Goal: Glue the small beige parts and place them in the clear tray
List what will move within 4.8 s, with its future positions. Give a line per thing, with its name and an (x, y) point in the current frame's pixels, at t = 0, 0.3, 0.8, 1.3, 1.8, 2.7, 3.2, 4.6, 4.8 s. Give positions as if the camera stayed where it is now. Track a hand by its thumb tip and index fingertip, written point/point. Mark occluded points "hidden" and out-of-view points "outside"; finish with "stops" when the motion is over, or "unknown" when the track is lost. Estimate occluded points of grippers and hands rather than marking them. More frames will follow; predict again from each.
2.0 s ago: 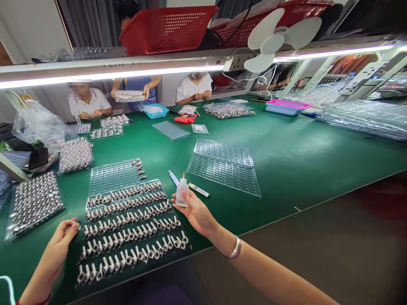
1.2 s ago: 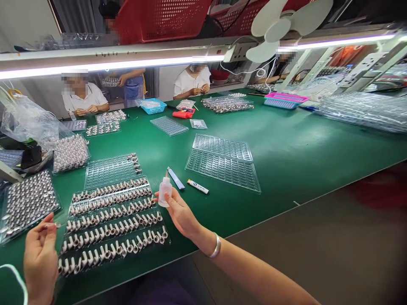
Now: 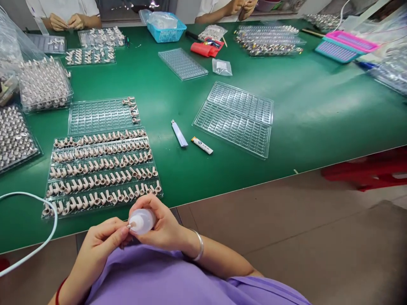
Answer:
translucent glue bottle: (142, 221) (145, 226) (149, 226) (150, 224) (152, 211) (152, 222) (149, 225) (148, 225) (152, 224)
small beige part: (129, 226) (129, 234) (131, 236) (132, 233) (117, 214) stops
left hand: (128, 229)/(131, 245) (130, 234)/(131, 253) (132, 235)/(131, 256) (132, 236)/(133, 255) (116, 219)/(119, 214) (111, 221)/(114, 211) stops
right hand: (132, 237)/(135, 213) (131, 244)/(136, 216) (131, 251)/(138, 218) (132, 248)/(139, 217) (149, 228)/(152, 203) (147, 234)/(147, 210) (144, 236)/(143, 214) (143, 236)/(141, 214) (147, 237)/(147, 213)

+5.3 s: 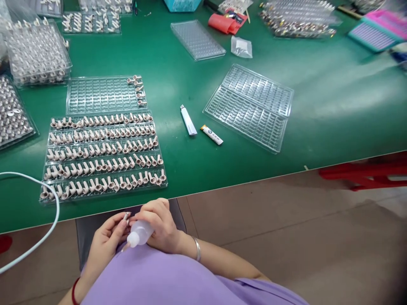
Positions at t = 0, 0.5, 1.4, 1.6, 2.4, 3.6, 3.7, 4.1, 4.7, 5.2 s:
translucent glue bottle: (141, 232) (139, 226) (141, 223) (140, 223) (141, 221) (165, 217) (169, 213) (189, 200) (195, 172) (198, 171)
small beige part: (126, 216) (126, 213) (129, 210) (129, 210) (130, 209) (132, 216) (132, 215) (132, 195) (119, 76) (124, 76)
left hand: (126, 220)/(129, 214) (128, 217)/(132, 214) (133, 213)/(135, 212) (133, 212)/(135, 211) (134, 211)/(137, 208) (134, 222)/(135, 215) (133, 220)/(135, 213) (135, 200)/(137, 194) (124, 78)/(119, 74) (127, 81)/(124, 79)
right hand: (138, 221)/(135, 218) (139, 215)/(137, 213) (144, 213)/(138, 212) (144, 213)/(138, 212) (144, 212)/(138, 210) (147, 215)/(156, 208) (150, 213)/(159, 205) (167, 196)/(180, 191) (178, 167)/(188, 164) (181, 167)/(191, 164)

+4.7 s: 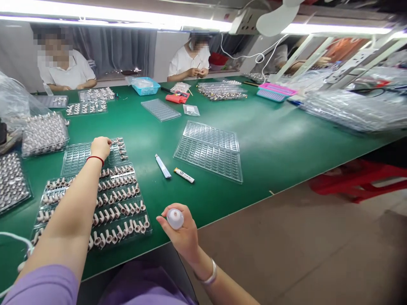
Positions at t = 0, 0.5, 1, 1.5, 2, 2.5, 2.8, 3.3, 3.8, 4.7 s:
translucent glue bottle: (175, 219) (178, 217) (158, 213) (152, 222) (151, 222) (152, 159) (161, 148) (116, 160) (125, 157) (126, 168)
clear tray with a few beige parts: (94, 156) (94, 156) (94, 156) (94, 156) (94, 156) (94, 156) (94, 156) (94, 156) (96, 156) (86, 168)
small beige part: (111, 142) (115, 142) (116, 149) (116, 149) (116, 149) (116, 149) (116, 149) hidden hidden hidden
small beige part: hidden hidden hidden (47, 187) (42, 181) (74, 258) (66, 263) (68, 284) (72, 281) (37, 214)
left hand: (115, 143)/(112, 141) (118, 145)/(115, 143) (70, 170)/(70, 171) (53, 187)/(47, 186) (41, 183)/(44, 178) (77, 263)/(78, 258) (68, 268)/(70, 261) (75, 290)/(77, 278) (77, 287)/(81, 273) (29, 219)/(40, 210)
right hand: (161, 216)/(168, 212) (163, 215)/(170, 211) (147, 219)/(150, 207) (139, 230)/(143, 219) (140, 231)/(144, 219) (152, 166)/(152, 161) (160, 155)/(158, 150) (116, 169)/(115, 161) (126, 165)/(126, 160) (124, 178)/(125, 172)

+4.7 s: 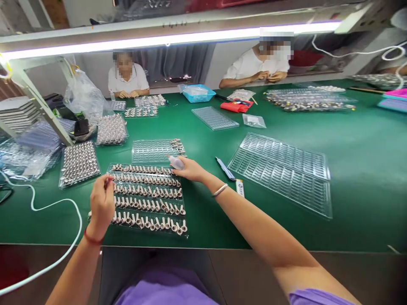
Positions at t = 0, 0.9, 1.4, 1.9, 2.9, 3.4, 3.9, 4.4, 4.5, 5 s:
translucent glue bottle: (176, 163) (175, 166) (174, 169) (173, 176) (178, 192) (175, 202) (164, 186) (157, 148) (160, 149) (179, 156)
tray full of beige parts: (142, 198) (142, 200) (140, 204) (137, 206) (137, 214) (126, 201) (119, 190) (120, 189) (120, 188) (112, 179)
clear tray with a few beige parts: (158, 151) (158, 151) (158, 151) (158, 151) (158, 151) (158, 151) (158, 151) (162, 145) (164, 145) (176, 150)
left hand: (108, 181)/(112, 178) (90, 167)/(85, 164) (111, 241)/(118, 250) (107, 251)/(115, 258) (91, 246)/(94, 242) (79, 213)/(83, 211) (88, 188)/(94, 191) (125, 223)/(128, 223) (124, 222)/(126, 222) (114, 210)/(114, 211)
right hand: (173, 171)/(174, 166) (171, 174)/(175, 170) (171, 177)/(175, 173) (169, 183)/(173, 180) (171, 199)/(174, 194) (168, 210)/(171, 206) (158, 193)/(161, 190) (155, 151)/(157, 147) unknown

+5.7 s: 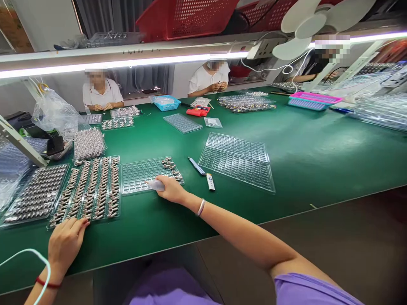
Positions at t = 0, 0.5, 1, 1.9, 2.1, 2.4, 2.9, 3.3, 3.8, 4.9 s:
translucent glue bottle: (156, 185) (161, 203) (164, 239) (175, 248) (176, 249) (177, 248) (177, 232) (174, 241) (174, 244) (173, 261)
tray full of beige parts: (89, 191) (96, 185) stops
clear tray with a few beige parts: (151, 175) (155, 185) (159, 183) stops
small beige part: hidden (115, 237) (149, 249) (158, 255) (158, 256) (159, 256) (146, 241) (145, 235) (145, 236) (154, 257)
left hand: (88, 223)/(87, 224) (117, 237)/(117, 230) (150, 254)/(146, 228) (157, 261)/(161, 278) (160, 262)/(163, 282) (161, 261)/(165, 281) (144, 252)/(147, 242) (142, 246)/(145, 237) (143, 246)/(146, 236) (156, 265)/(157, 265)
right hand: (159, 191)/(155, 186) (160, 208)/(156, 201) (153, 253)/(155, 239) (160, 264)/(163, 247) (161, 264)/(164, 248) (162, 266)/(165, 248) (171, 249)/(169, 225) (170, 254)/(169, 231) (171, 255)/(168, 231) (169, 262)/(165, 243)

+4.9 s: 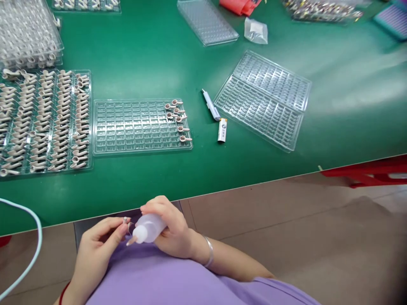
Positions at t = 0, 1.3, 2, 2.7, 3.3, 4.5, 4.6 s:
translucent glue bottle: (149, 229) (141, 230) (191, 195) (205, 170) (205, 175) (161, 192) (161, 195)
small beige part: (126, 220) (132, 212) (138, 216) (179, 112) (176, 120) stops
small beige part: hidden hidden hidden hidden (74, 128) (129, 190) (128, 190)
left hand: (127, 227)/(130, 224) (137, 217)/(136, 215) (138, 220)/(140, 216) (170, 115)/(172, 118) (79, 126)/(79, 131) (130, 200)/(130, 196) (128, 200)/(128, 195)
right hand: (144, 225)/(141, 211) (145, 218)/(140, 218) (170, 201)/(181, 190) (184, 175)/(196, 163) (184, 179)/(195, 169) (154, 206)/(161, 184) (154, 208)/(160, 185)

